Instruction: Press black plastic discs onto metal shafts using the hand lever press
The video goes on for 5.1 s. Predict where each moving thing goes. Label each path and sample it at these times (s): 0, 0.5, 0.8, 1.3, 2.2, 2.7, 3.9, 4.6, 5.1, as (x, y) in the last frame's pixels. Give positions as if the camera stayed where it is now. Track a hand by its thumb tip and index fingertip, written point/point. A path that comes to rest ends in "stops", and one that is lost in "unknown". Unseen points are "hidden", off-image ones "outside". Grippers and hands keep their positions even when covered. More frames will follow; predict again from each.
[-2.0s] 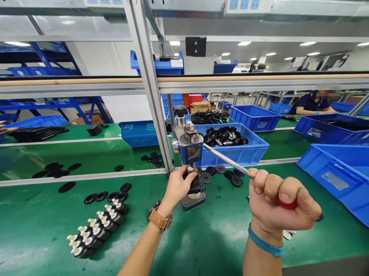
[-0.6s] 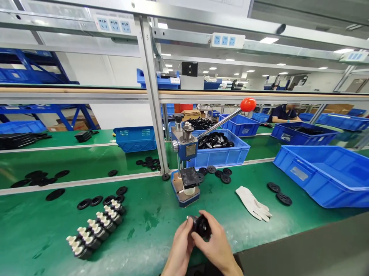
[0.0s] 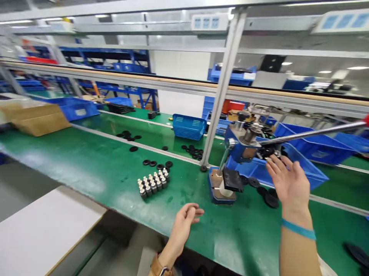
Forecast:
metal shaft with white tips: hidden hidden hidden (164, 185) (207, 223) (216, 235) (214, 234) (216, 241) (211, 240)
left hand: (195, 205)/(198, 207) (156, 181)/(161, 172) (158, 182)/(164, 172) (156, 183)/(165, 173) (208, 227)/(209, 222) (217, 241)/(216, 239) (218, 238)/(216, 242) (218, 234)/(218, 256) (217, 230)/(211, 252)
right hand: (292, 160)/(279, 160) (176, 188)/(174, 185) (161, 178)/(158, 179) (171, 183)/(169, 186) (219, 225)/(215, 219) (222, 240)/(220, 232) (222, 238)/(216, 229) (220, 240)/(219, 235) (218, 241)/(213, 235)

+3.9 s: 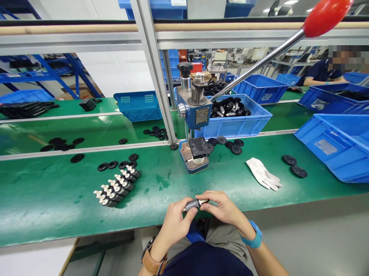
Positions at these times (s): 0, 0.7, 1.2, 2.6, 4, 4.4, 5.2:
metal shaft with white tips: (193, 205) (196, 209) (192, 210) (202, 205) (199, 211) (198, 211) (198, 216)
large black plastic disc: (236, 150) (236, 150) (236, 150) (213, 193) (209, 200) (206, 206) (204, 218)
left hand: (197, 207)/(197, 209) (196, 203)/(202, 219) (195, 201)/(195, 219) (207, 204)/(208, 212) (203, 214)/(201, 220) (201, 214)/(202, 212) (197, 219)/(196, 223)
right hand: (199, 206)/(194, 200) (200, 206)/(198, 203) (198, 208)/(194, 205) (220, 184)/(204, 183) (215, 200)/(203, 190) (210, 211)/(201, 189) (205, 229)/(199, 197)

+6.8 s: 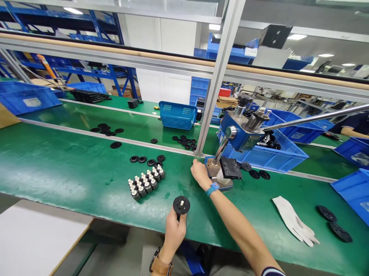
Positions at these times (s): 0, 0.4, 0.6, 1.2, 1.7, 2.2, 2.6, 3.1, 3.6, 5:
metal shaft with white tips: (180, 210) (192, 211) (200, 213) (207, 217) hidden hidden hidden hidden hidden hidden
large black plastic disc: (182, 205) (192, 204) (202, 206) (208, 210) (217, 229) (217, 236) (216, 238) (215, 240) (215, 240) (224, 245)
small black plastic disc: (205, 184) (209, 205) (218, 210) (226, 219) (234, 230) (227, 237) (226, 238) (225, 242) (224, 241) (237, 244)
left hand: (185, 209)/(184, 202) (203, 208)/(199, 213) (213, 210)/(205, 221) (220, 216)/(214, 226) (222, 239)/(216, 226) (223, 248)/(215, 225) (223, 254)/(214, 226) (221, 249)/(217, 229) (222, 251)/(216, 229) (226, 252)/(223, 253)
right hand: (188, 166)/(190, 163) (210, 200)/(207, 198) (219, 206)/(215, 202) (219, 229)/(221, 206) (226, 242)/(230, 216) (220, 251)/(220, 222) (219, 253)/(220, 224) (220, 257)/(220, 227) (217, 258)/(218, 225) (236, 273)/(224, 215)

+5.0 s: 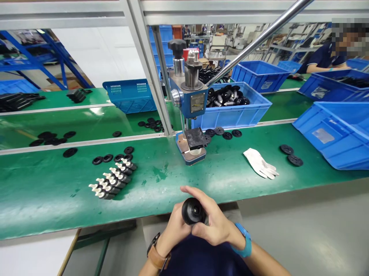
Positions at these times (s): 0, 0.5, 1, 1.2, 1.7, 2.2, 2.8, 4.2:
metal shaft with white tips: hidden hidden hidden (189, 208) (197, 211) (197, 212) hidden (185, 129)
large black plastic disc: (191, 212) (190, 214) (190, 213) (196, 201) (204, 207) (203, 208) (195, 213) (191, 136)
small black plastic disc: (195, 210) (193, 214) (194, 212) (202, 200) (209, 207) (207, 209) (198, 214) hidden
left hand: (199, 213)/(198, 215) (199, 216)/(195, 203) (199, 215)/(196, 201) (195, 210)/(194, 202) (199, 213)/(199, 212) (198, 215)/(199, 213) (200, 210)/(199, 204) (193, 129)/(191, 129)
right hand: (192, 236)/(185, 188) (184, 239)/(182, 200) (186, 234)/(183, 198) (200, 204)/(191, 191) (212, 190)/(189, 188) (209, 195)/(187, 188) (194, 242)/(191, 196) (209, 193)/(204, 182)

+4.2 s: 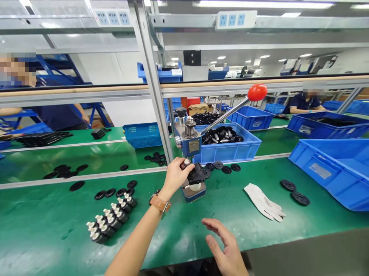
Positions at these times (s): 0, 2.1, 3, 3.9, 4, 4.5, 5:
steel press lever with red knob: (232, 112) (241, 161) (235, 110) stops
metal shaft with white tips: (185, 165) (191, 165) (191, 233) (216, 184) (218, 179) hidden hidden
large black plastic disc: (190, 172) (193, 170) (190, 229) (220, 190) (223, 186) hidden hidden
left hand: (192, 165)/(190, 165) (196, 166)/(197, 165) (191, 225)/(194, 221) (188, 220)/(195, 220) (181, 218)/(188, 220) (125, 214)/(123, 203) (127, 209)/(126, 195)
right hand: (208, 236)/(203, 222) (276, 172)/(265, 183) (203, 235)/(197, 212) unknown

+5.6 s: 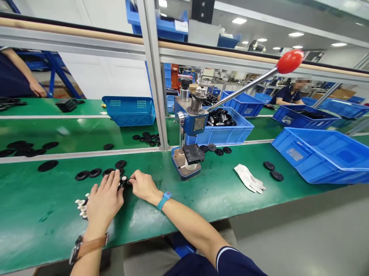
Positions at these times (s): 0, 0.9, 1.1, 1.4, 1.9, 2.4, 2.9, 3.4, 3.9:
metal shaft with white tips: (125, 182) (157, 186) (174, 202) (192, 208) (198, 212) (204, 214) (191, 209) (188, 208) (196, 213)
large black plastic disc: (269, 166) (269, 166) (269, 166) (269, 166) (269, 166) (269, 166) (269, 166) (254, 163) (209, 196)
left hand: (121, 186)/(119, 171) (129, 185)/(124, 173) (163, 198)/(164, 189) (191, 213)/(190, 212) (200, 215)/(196, 218) (206, 217)/(203, 226) (197, 209)/(194, 215) (192, 206)/(192, 211) (201, 210)/(202, 220)
right hand: (129, 181)/(129, 180) (161, 183)/(165, 186) (184, 194)/(187, 197) (198, 211)/(197, 201) (204, 212)/(198, 204) (210, 218)/(201, 205) (252, 165)/(252, 161) (253, 158)/(250, 157) (218, 189)/(202, 186)

